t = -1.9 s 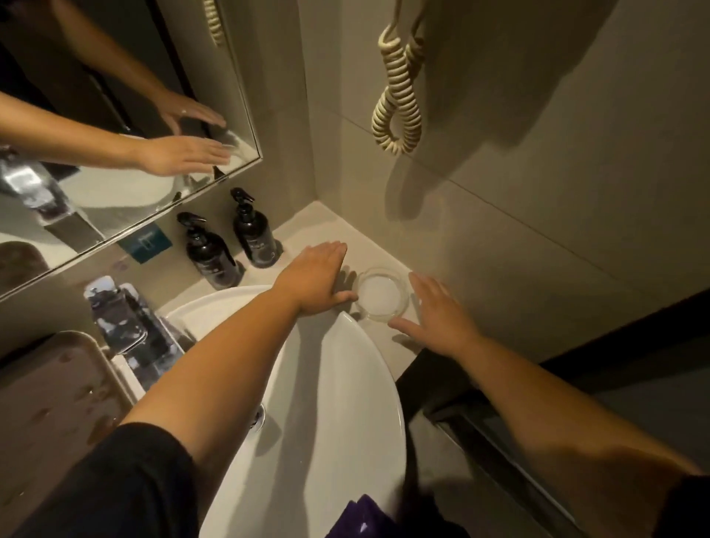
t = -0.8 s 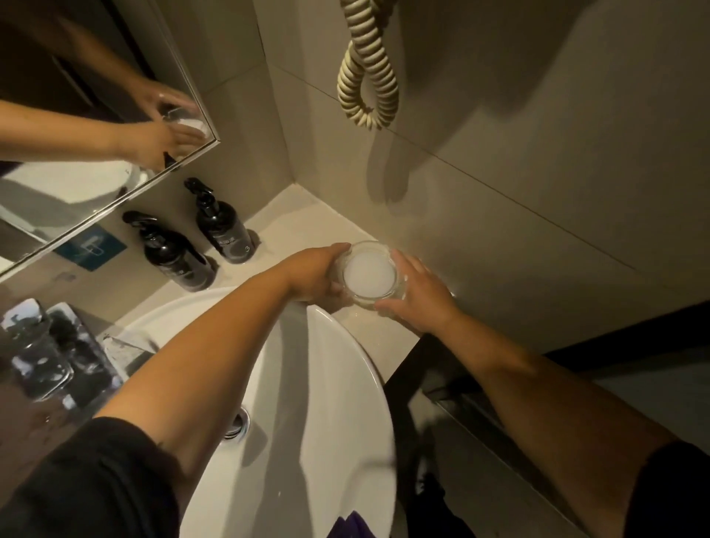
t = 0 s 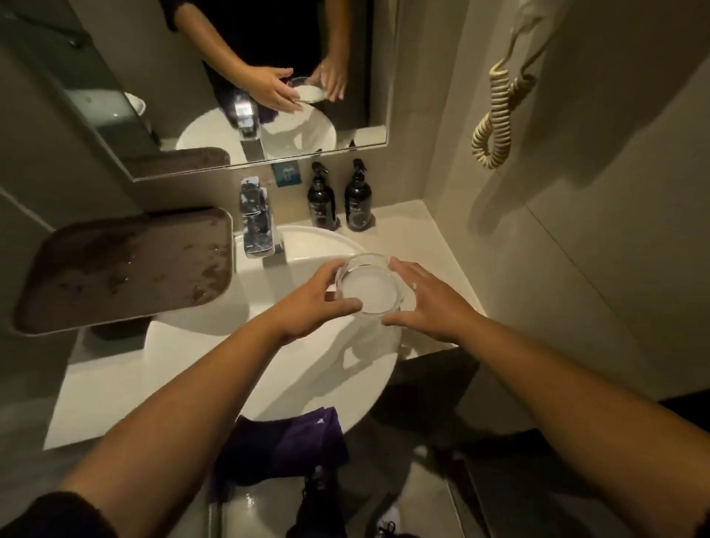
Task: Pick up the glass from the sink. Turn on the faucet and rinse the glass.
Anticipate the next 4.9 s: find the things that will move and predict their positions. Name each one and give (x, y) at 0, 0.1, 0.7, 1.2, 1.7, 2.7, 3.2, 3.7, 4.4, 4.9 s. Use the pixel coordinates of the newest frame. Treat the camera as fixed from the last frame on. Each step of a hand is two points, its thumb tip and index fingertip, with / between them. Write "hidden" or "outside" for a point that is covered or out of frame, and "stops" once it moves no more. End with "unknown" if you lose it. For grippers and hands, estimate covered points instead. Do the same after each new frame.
round clear glass dish: (369, 285) (347, 294) (270, 325) (283, 308) (289, 299) (292, 311) (293, 320) (289, 328) (280, 308) (284, 312)
left hand: (364, 304)/(353, 264) (333, 287)/(327, 271) (241, 314)/(256, 310) (252, 293)/(266, 294) (256, 286)/(274, 285) (273, 303)/(272, 312) (267, 313)/(280, 317) (265, 316)/(273, 321) (252, 292)/(260, 305) (261, 291)/(264, 305)
right hand: (378, 318)/(387, 257) (355, 328)/(361, 264) (272, 265)/(276, 220) (257, 211)/(238, 196) (246, 201)/(234, 193) (314, 306)/(304, 309) (309, 305)/(289, 305) (297, 314)/(280, 316) (288, 288)/(279, 300) (279, 286)/(270, 292)

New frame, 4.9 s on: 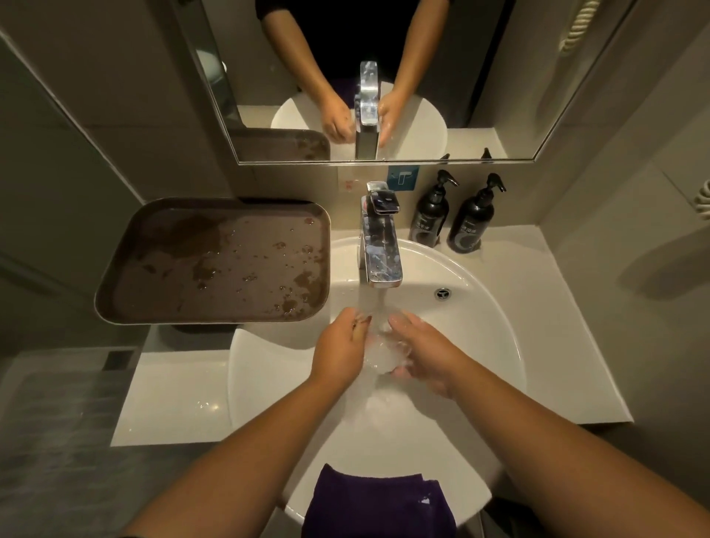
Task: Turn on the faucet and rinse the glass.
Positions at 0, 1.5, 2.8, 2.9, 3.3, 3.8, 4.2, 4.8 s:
round clear glass dish: (383, 344) (375, 348) (372, 351) (376, 353) (375, 334) (377, 332) (381, 329) (395, 327)
left hand: (362, 316)/(361, 331) (352, 317)/(360, 338) (345, 335)/(346, 345) (348, 323)/(349, 341) (348, 323)/(366, 325) (348, 322)/(360, 325) (349, 306)/(372, 317) (395, 314)/(385, 303)
right hand: (387, 317)/(374, 320) (386, 319)/(380, 329) (387, 322)/(383, 329) (387, 321)/(388, 330) (395, 315)/(391, 320) (399, 318)/(400, 323) (396, 305)/(389, 315) (395, 294)/(384, 303)

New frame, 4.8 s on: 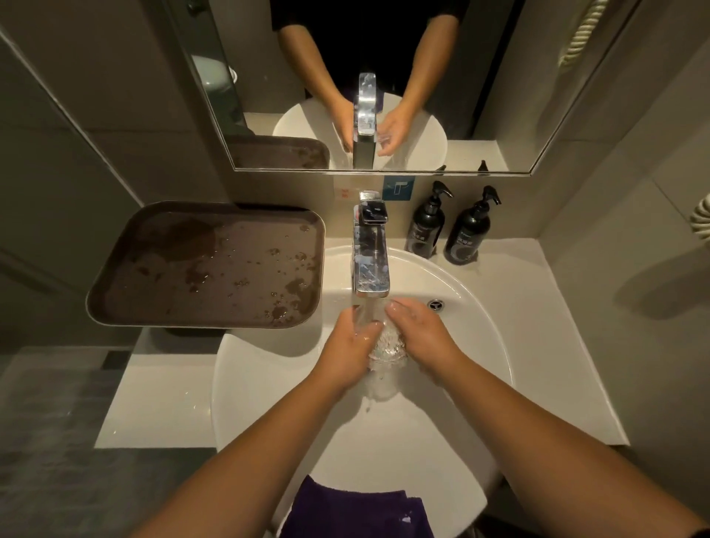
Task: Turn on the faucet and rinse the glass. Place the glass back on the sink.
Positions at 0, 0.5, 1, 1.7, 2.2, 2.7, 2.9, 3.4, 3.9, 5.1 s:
round clear glass dish: (384, 337) (371, 355) (370, 353) (361, 354) (357, 397) (239, 431) (172, 427) (138, 401) (160, 396) (151, 403)
left hand: (384, 324)/(376, 312) (340, 318)/(360, 341) (333, 316)/(357, 331) (326, 313)/(334, 347) (313, 357)/(331, 363) (185, 420)/(214, 429) (121, 420)/(152, 436) (93, 397)/(109, 404) (115, 394)/(123, 394) (190, 459)/(192, 424)
right hand: (385, 304)/(374, 312) (395, 295)/(390, 323) (368, 224)/(346, 190) (422, 319)/(408, 350) (373, 383)/(355, 375) (270, 393)/(260, 398) (203, 391)/(207, 386) (163, 380)/(168, 364) (185, 384)/(187, 365) (287, 430)/(301, 406)

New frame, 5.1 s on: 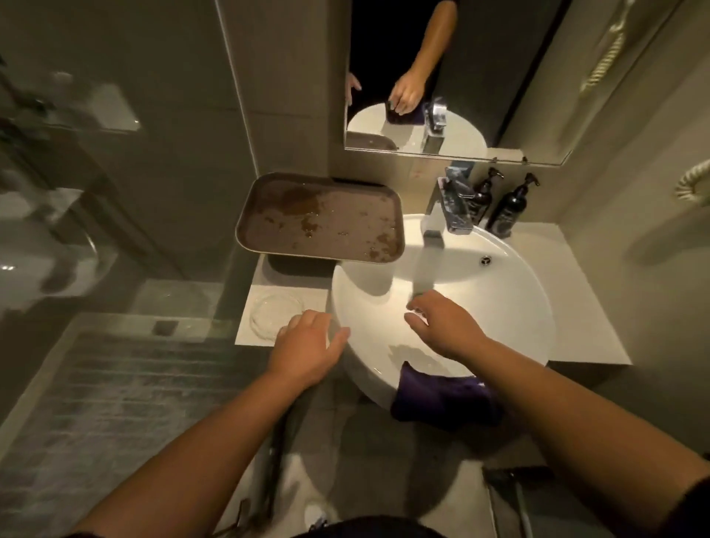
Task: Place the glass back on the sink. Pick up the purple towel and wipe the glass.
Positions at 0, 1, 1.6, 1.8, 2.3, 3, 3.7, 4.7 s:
purple towel: (447, 399) (445, 402) (358, 341) (340, 336) (286, 304) (279, 320) (284, 322) (289, 319)
left hand: (346, 325)/(333, 314) (437, 405)/(431, 394) (328, 310)/(335, 314) (305, 318)/(315, 319) (239, 318)/(247, 320) (253, 300)/(245, 310) (263, 297)/(253, 303) (263, 307)/(258, 318)
right hand: (407, 314)/(409, 306) (477, 412)/(467, 405) (363, 334)/(350, 322) (335, 326)/(326, 314) (295, 307)/(275, 296) (273, 323)/(280, 321) (277, 321)/(282, 323) (289, 320)/(286, 320)

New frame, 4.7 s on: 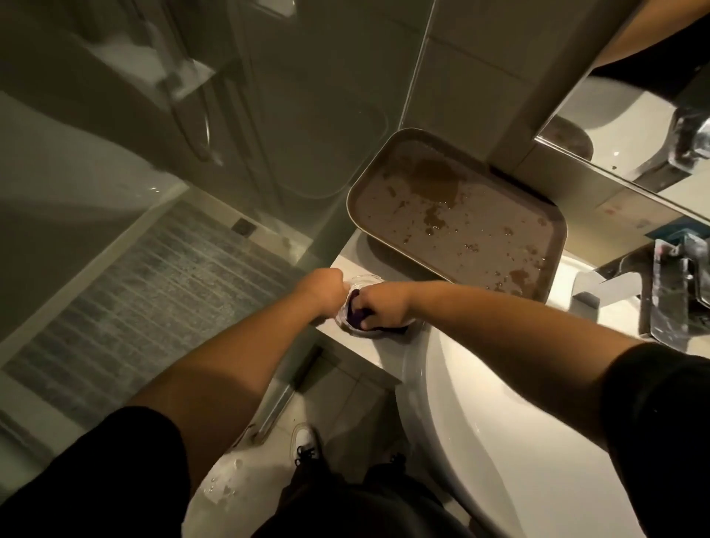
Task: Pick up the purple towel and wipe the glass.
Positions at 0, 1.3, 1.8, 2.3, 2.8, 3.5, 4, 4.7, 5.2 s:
left hand: (340, 288)/(330, 295) (335, 291)/(328, 300) (346, 277)/(337, 278) (348, 271)/(336, 276) (346, 286)/(338, 283) (349, 278)/(336, 281) (353, 276)/(342, 282) (349, 273)/(338, 275) (336, 289)/(327, 288)
right hand: (362, 323)/(358, 317) (348, 316)/(349, 318) (369, 324)/(361, 316) (371, 327)/(361, 318) (355, 316)/(356, 318) (354, 319)/(353, 311) (374, 326)/(357, 316) (367, 326)/(355, 317) (351, 314)/(350, 314)

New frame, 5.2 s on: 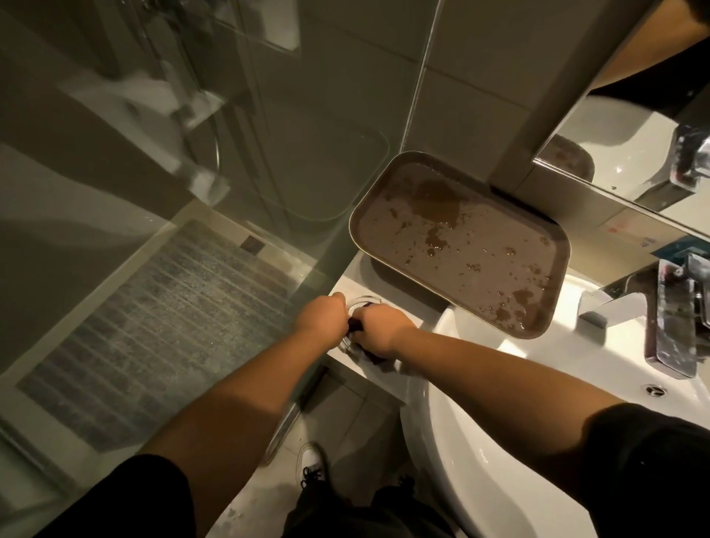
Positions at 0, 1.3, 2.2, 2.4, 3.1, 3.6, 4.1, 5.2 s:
round clear glass dish: (365, 324) (372, 326) (478, 336) (493, 319) (572, 301) (574, 306) (597, 336) (639, 310)
purple towel: (358, 331) (454, 362) (520, 309) (528, 299) (639, 296) (654, 298) (692, 346) outside
left hand: (340, 310)/(331, 308) (343, 314)/(341, 302) (460, 280)/(465, 306) (474, 263)/(477, 284) (554, 253)/(553, 273) (558, 251)/(557, 282) (614, 273)/(568, 306) (638, 240)/(609, 282)
right hand: (355, 334)/(354, 335) (456, 357)/(464, 352) (539, 279)/(495, 260) (550, 272)/(527, 243) (636, 283)/(662, 227) (672, 281)/(687, 249) (690, 300)/(671, 248) outside

